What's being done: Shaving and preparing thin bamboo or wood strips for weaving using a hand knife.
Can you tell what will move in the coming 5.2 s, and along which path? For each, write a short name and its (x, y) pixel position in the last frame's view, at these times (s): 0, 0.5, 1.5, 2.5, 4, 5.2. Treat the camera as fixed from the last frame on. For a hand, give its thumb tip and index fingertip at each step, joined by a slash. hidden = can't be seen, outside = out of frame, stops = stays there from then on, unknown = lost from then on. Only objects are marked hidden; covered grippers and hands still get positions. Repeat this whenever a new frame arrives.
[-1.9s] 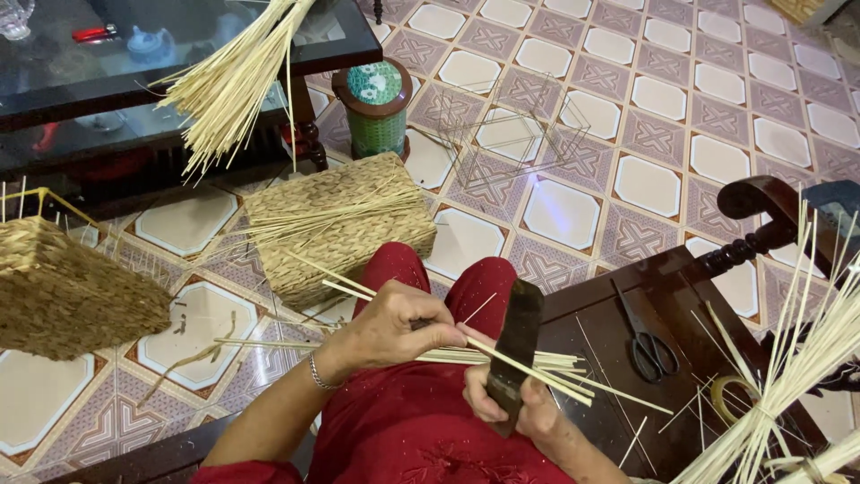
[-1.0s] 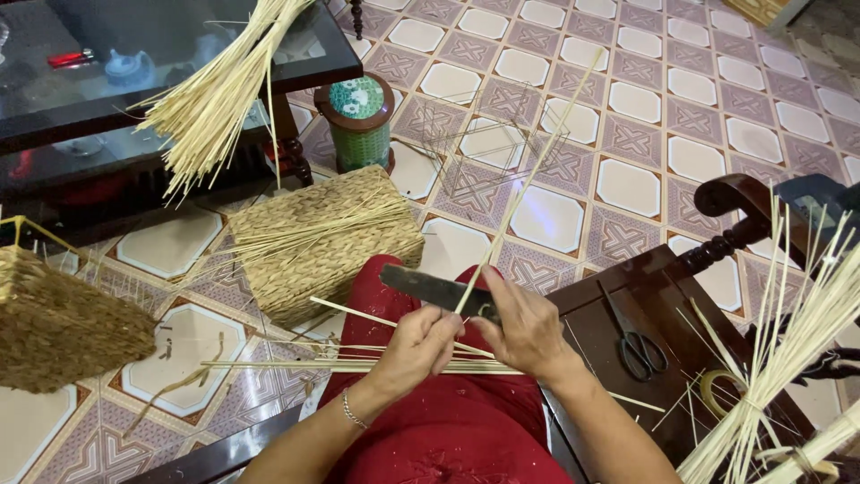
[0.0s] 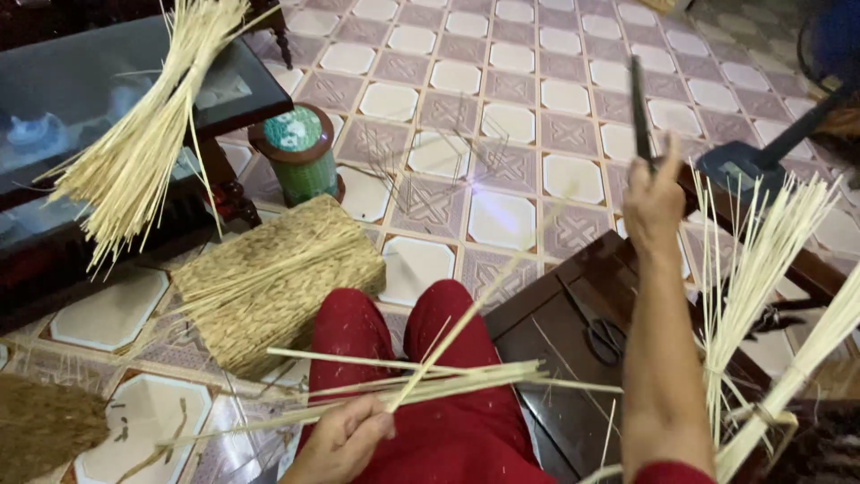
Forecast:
dark-bladed hand knife: (642, 134) (643, 244) (569, 297) (466, 355) (485, 371) (449, 373)
thin pale bamboo strip: (470, 312) (426, 368) (406, 345) (321, 355) (345, 369) (444, 372)
left hand: (384, 422)/(386, 435) (351, 418)/(355, 420) (324, 388)/(330, 384) (423, 360)/(425, 349) (403, 374)/(408, 362) (428, 372)/(423, 369)
right hand: (641, 163)/(673, 132) (648, 262)/(645, 231) (587, 302)/(560, 283) (494, 365)/(436, 334) (512, 392)/(443, 346) (471, 383)/(427, 365)

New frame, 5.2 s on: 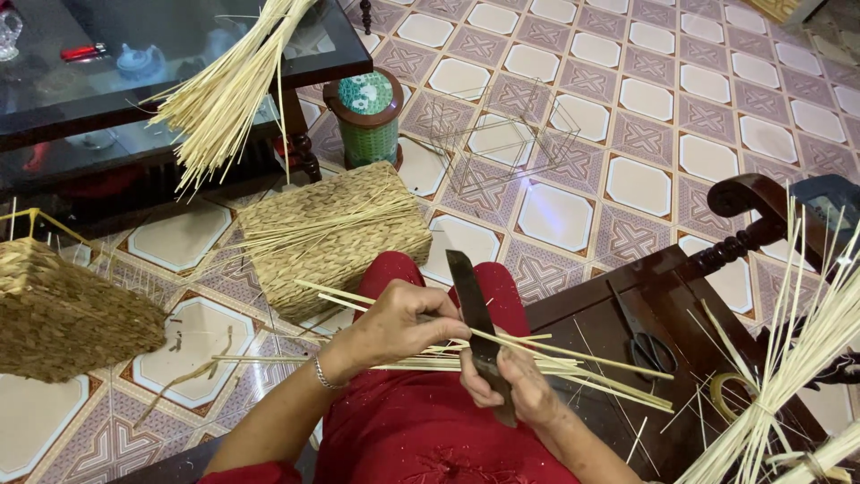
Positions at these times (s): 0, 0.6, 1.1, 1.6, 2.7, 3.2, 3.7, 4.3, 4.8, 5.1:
dark-bladed hand knife: (481, 336) (474, 265) (572, 201) (692, 204) (598, 294) (577, 302) (488, 326) (498, 336) (501, 343) (497, 347)
thin pale bamboo strip: (477, 333) (498, 258) (513, 260) (486, 315) (431, 337) (431, 301) (441, 314) (365, 306) stops
left hand: (463, 331)/(457, 327) (464, 302)/(476, 311) (439, 330)/(444, 343) (411, 354)/(408, 359) (359, 339)/(366, 335) (335, 322)/(346, 316) (460, 315)/(458, 305) (464, 329)/(464, 321) (465, 334)/(470, 327) (470, 341)/(471, 333)
right hand: (503, 349)/(460, 326) (488, 294)/(513, 250) (586, 231)/(621, 194) (687, 231)/(726, 208) (610, 301)/(590, 275) (596, 309)/(567, 280) (509, 331)/(466, 306) (528, 346)/(470, 314) (533, 357)/(473, 325) (530, 362)/(476, 334)

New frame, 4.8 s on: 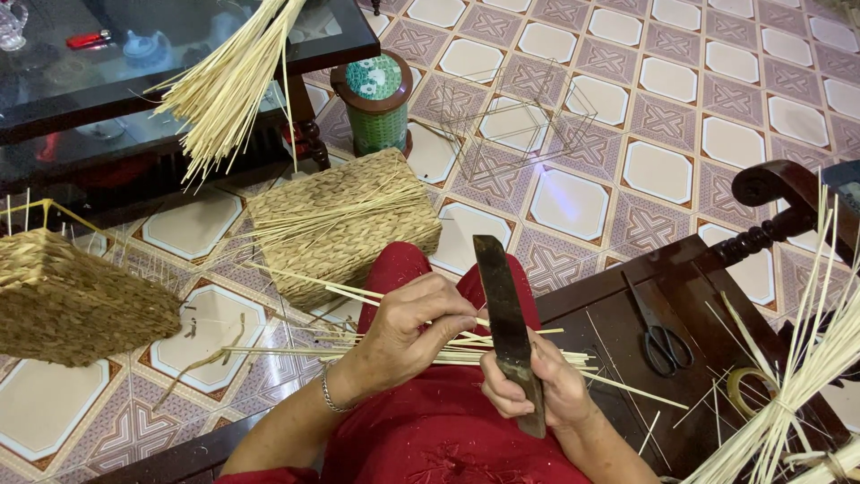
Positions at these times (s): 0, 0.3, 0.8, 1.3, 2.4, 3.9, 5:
dark-bladed hand knife: (508, 333) (504, 337) (528, 336) (496, 338) (498, 327) (508, 241) (573, 269)
thin pale bamboo strip: (374, 294) (374, 295) (391, 295) (419, 317) (472, 317) (477, 284) (353, 240)
left hand: (471, 323)/(476, 317) (475, 331)/(477, 322) (453, 317)/(455, 307) (473, 335)/(468, 323) (458, 318)/(451, 312) (446, 322)/(453, 338) (372, 247)/(374, 248)
right hand: (540, 348)/(480, 315) (537, 353)/(483, 324) (556, 362)/(504, 316) (527, 352)/(473, 329) (523, 341)/(469, 312) (522, 269)/(552, 220) (587, 273)/(555, 247)

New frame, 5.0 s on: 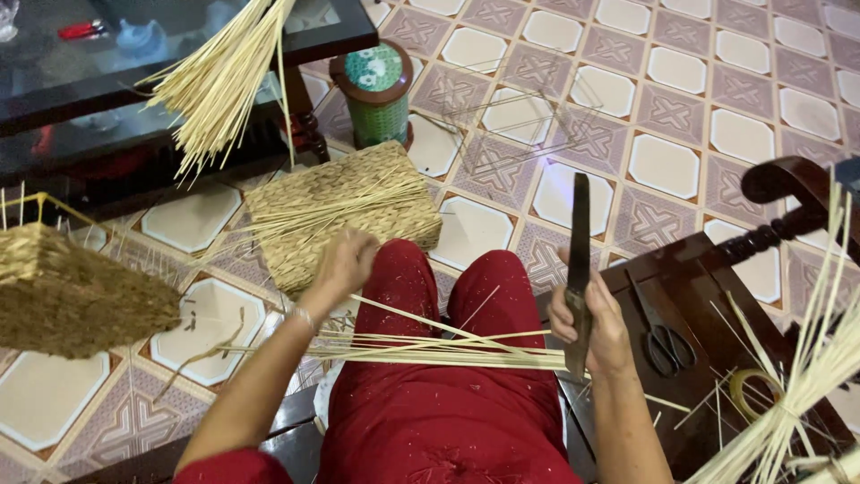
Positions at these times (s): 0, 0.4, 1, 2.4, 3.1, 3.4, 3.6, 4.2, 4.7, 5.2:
dark-bladed hand knife: (578, 276) (569, 277) (550, 271) (514, 299) (510, 317) stops
thin pale bamboo strip: (352, 239) (329, 201) (333, 182) (378, 258) (389, 296) (388, 296) (389, 296) (389, 303) (393, 296) (386, 289)
left hand: (372, 247)/(374, 247) (333, 209)/(338, 206) (333, 188)/(333, 182) (426, 301)/(431, 310) (472, 309)/(467, 304) (473, 308)/(470, 303) (473, 309)/(471, 304) (476, 315)/(473, 312) (470, 311)/(470, 305) (476, 315)/(472, 310)
right hand: (592, 281)/(560, 251) (582, 277)/(554, 259) (559, 269)/(536, 256) (540, 305)/(504, 299) (538, 327)/(480, 296) (538, 325)/(483, 302) (537, 326)/(482, 300) (535, 328)/(483, 311) (545, 327)/(486, 302) (541, 333)/(482, 304)

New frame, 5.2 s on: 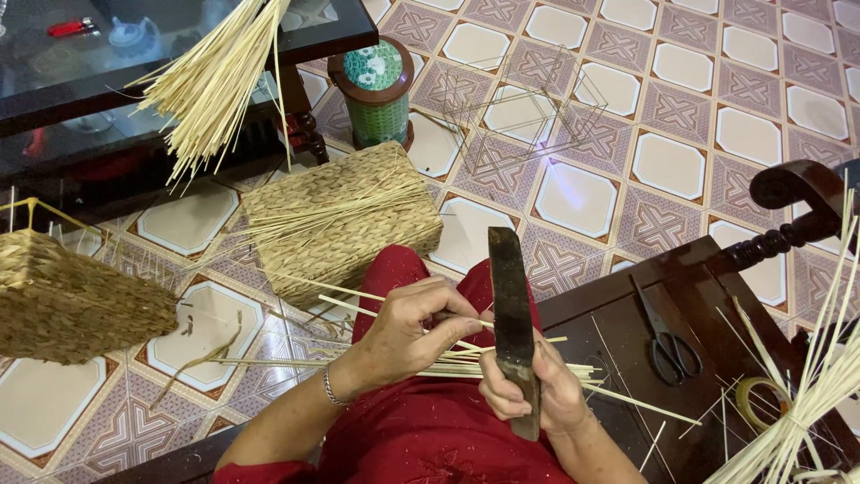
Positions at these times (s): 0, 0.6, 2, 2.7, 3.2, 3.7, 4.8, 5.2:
dark-bladed hand knife: (513, 332) (506, 336) (534, 323) (504, 330) (476, 268) (530, 229) (608, 222) (583, 224)
thin pale bamboo strip: (384, 298) (385, 305) (421, 305) (482, 320) (478, 320) (490, 282) (339, 126) (343, 201)
left hand: (477, 326)/(472, 320) (480, 330)/(475, 324) (453, 314)/(451, 311) (469, 315)/(466, 315) (468, 305)/(473, 304) (450, 323)/(455, 332) (368, 175)/(368, 178) (374, 190)/(381, 196)
right hand: (543, 345)/(483, 314) (530, 355)/(485, 326) (555, 338)/(493, 300) (526, 344)/(476, 306) (500, 301)/(505, 264) (544, 259)/(575, 211) (608, 242)/(615, 214) (584, 243)/(589, 218)

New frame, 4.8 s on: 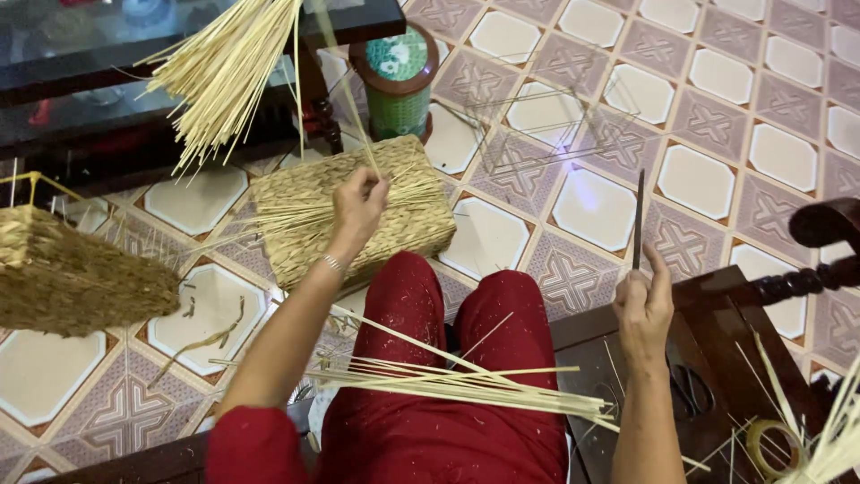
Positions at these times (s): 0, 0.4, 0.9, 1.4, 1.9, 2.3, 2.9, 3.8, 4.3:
dark-bladed hand knife: (637, 255) (608, 253) (598, 261) (619, 268) (641, 330) (660, 372) (610, 390) (597, 382) (570, 397)
thin pale bamboo strip: (360, 128) (356, 199) (349, 202) stops
thin pale bamboo strip: (423, 376) (423, 376) (423, 376) (423, 376) (424, 362) (449, 361) (437, 373) (418, 330) (402, 341)
left hand: (386, 181)/(386, 183) (389, 189)/(395, 196) (400, 200)/(402, 208) (466, 257)/(464, 256) (515, 364)/(507, 358) (526, 350)/(525, 346) (531, 354)/(533, 338) (508, 342)/(513, 332) (527, 373)/(525, 366)
right hand: (635, 277)/(646, 247) (608, 273)/(616, 246) (599, 279)/(607, 253) (620, 294)/(628, 261) (644, 363)/(655, 322) (674, 385)/(647, 346) (624, 380)/(582, 362) (619, 393)/(579, 358) (602, 413)/(542, 372)

